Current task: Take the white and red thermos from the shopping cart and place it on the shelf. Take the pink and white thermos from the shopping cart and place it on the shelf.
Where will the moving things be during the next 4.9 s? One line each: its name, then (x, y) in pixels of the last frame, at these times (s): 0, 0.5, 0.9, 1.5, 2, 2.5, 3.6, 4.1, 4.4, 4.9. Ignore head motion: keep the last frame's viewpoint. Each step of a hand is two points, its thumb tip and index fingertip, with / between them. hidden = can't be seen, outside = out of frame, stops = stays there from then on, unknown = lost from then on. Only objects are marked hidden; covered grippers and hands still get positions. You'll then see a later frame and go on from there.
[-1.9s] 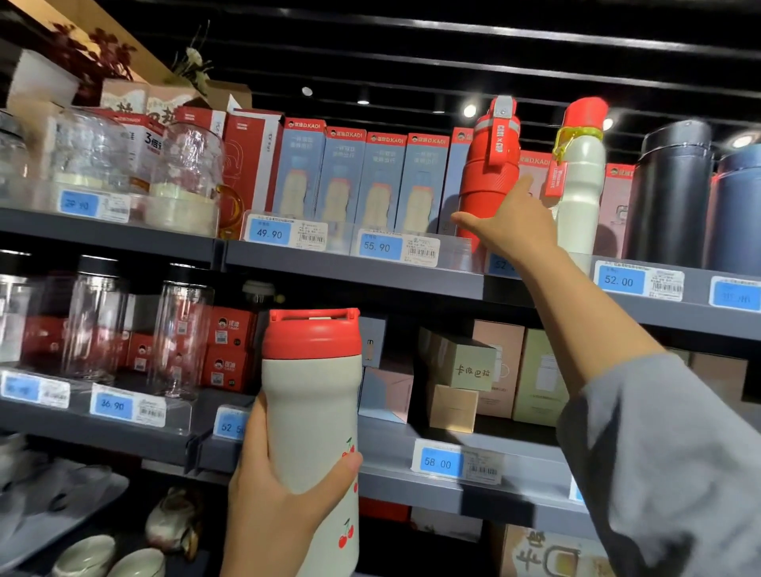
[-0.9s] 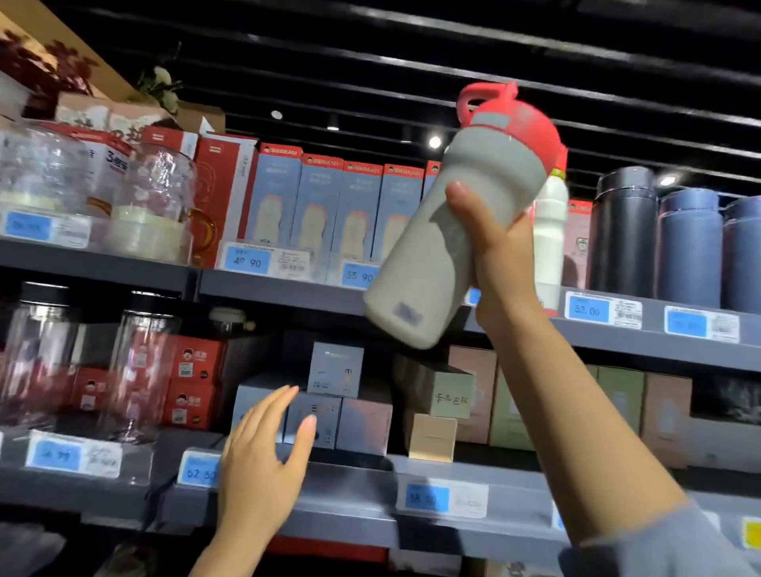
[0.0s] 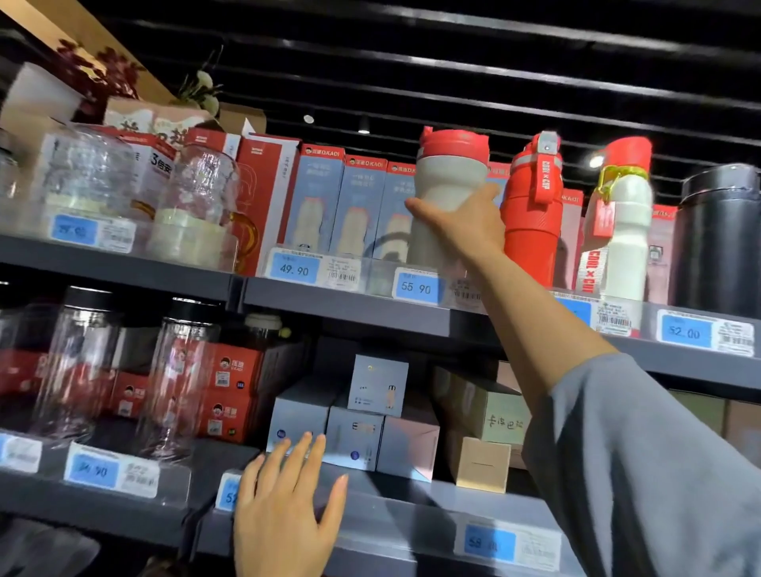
left hand: (335, 471)/(314, 465) (336, 470)/(308, 457) (335, 471)/(316, 459) outside unknown
right hand: (409, 197)/(471, 193) (407, 223)/(489, 195) (427, 253)/(464, 218) outside unknown

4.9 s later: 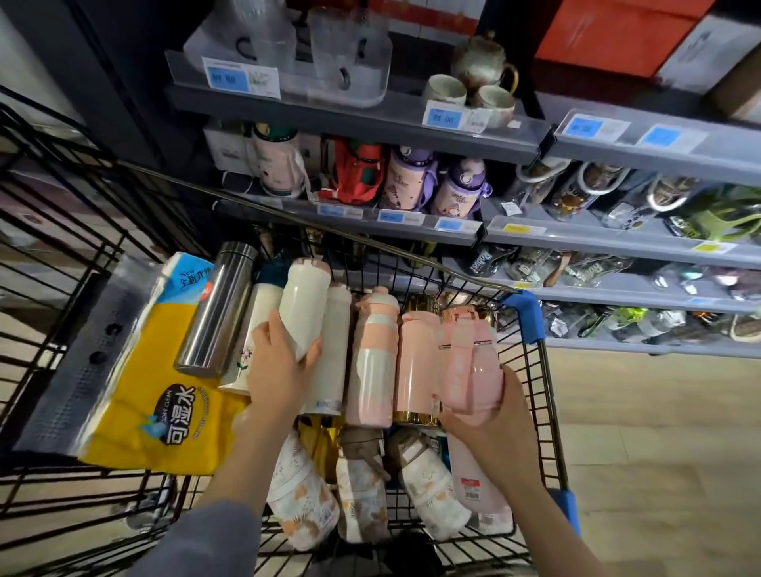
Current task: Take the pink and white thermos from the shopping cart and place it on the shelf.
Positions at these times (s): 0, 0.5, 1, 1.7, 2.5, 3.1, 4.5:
large pink thermos with strap: (473, 404) (495, 414) outside outside hidden hidden hidden
cream thermos with peach flip lid: (300, 319) (349, 383) (582, 383) outside outside outside outside
left hand: (318, 340)/(275, 315) (384, 391)/(338, 358) (651, 398)/(600, 356) outside outside outside outside
right hand: (434, 415)/(487, 369) (464, 429)/(515, 361) outside outside unknown

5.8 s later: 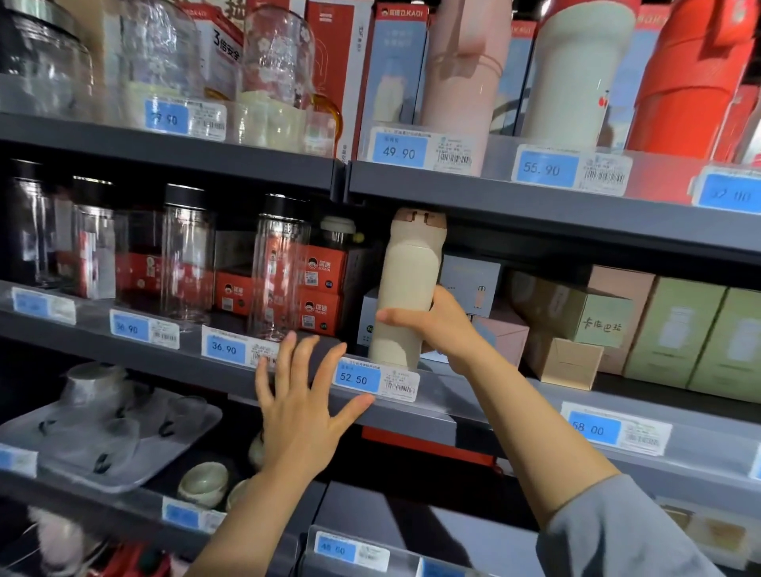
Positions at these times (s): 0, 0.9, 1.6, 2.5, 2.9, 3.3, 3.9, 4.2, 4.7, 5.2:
left hand: (365, 385)/(337, 350) (364, 384)/(338, 345) outside outside outside outside outside outside outside unknown
right hand: (376, 319)/(392, 301) (398, 339)/(441, 296) outside outside outside outside outside outside outside unknown

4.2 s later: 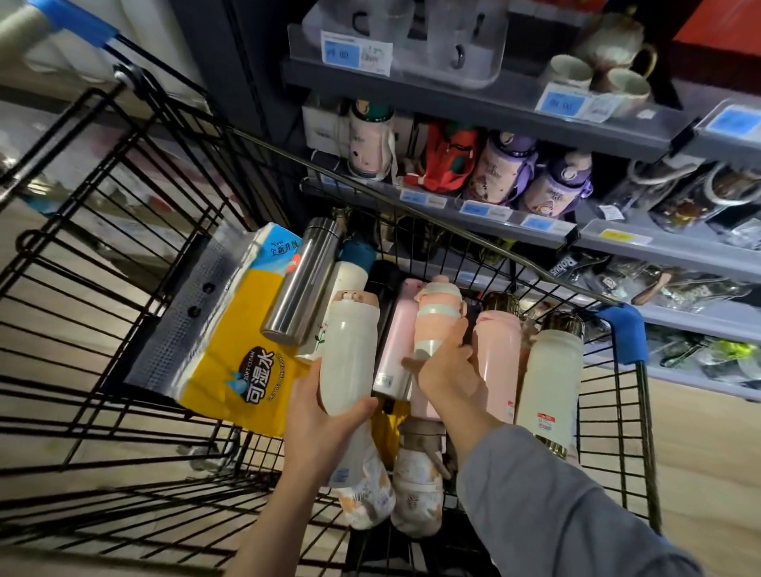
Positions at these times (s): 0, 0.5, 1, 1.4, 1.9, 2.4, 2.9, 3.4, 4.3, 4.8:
cream thermos with peach flip lid: (348, 383) (349, 385) (510, 426) outside outside outside outside outside outside outside
pink and white striped thermos: (435, 347) (454, 363) (656, 409) outside outside outside outside outside outside outside
left hand: (378, 401)/(341, 364) (381, 407)/(343, 364) (537, 453)/(492, 391) outside outside outside outside outside outside outside
right hand: (405, 357)/(467, 320) (422, 382)/(470, 340) (610, 431)/(692, 386) outside outside outside outside outside outside outside

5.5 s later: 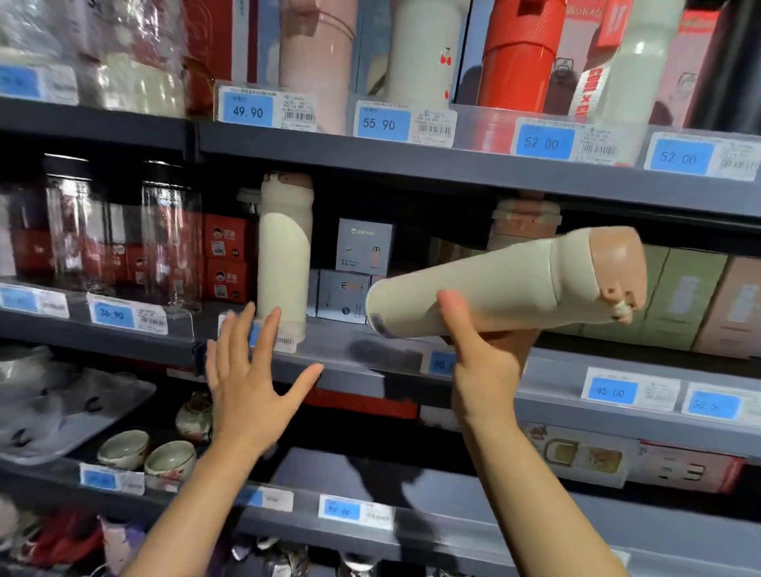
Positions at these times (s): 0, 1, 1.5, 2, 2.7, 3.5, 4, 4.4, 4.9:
cream thermos with peach flip lid: (505, 285) (376, 267) (383, 270) stops
left hand: (316, 363)/(276, 306) (315, 360)/(279, 313) (315, 360)/(280, 314) (313, 361)/(279, 315) (253, 552)/(259, 490) unknown
right hand: (432, 302)/(475, 295) (345, 277)/(377, 264) (351, 272)/(399, 262) (359, 295)/(431, 255) outside outside outside outside outside

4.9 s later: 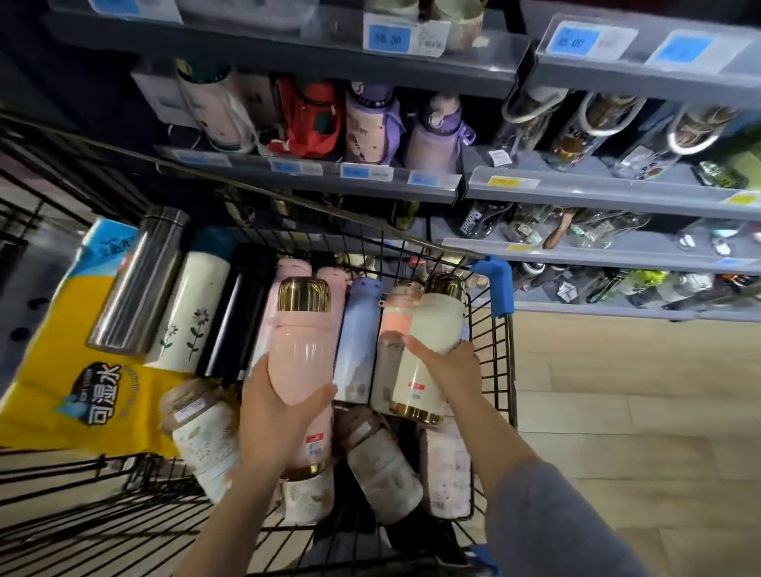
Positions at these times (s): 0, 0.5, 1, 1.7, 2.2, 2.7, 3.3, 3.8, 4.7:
pink thermos with gold cap: (301, 375) (279, 426) (404, 439) outside outside outside outside outside outside
cream thermos with gold cap: (428, 351) (423, 362) (589, 401) outside outside outside outside outside outside
left hand: (336, 390)/(291, 358) (319, 444)/(263, 394) (447, 461)/(385, 397) outside outside outside outside outside outside
right hand: (402, 337)/(450, 346) (391, 358)/(444, 355) (552, 409)/(601, 381) outside outside outside outside outside outside

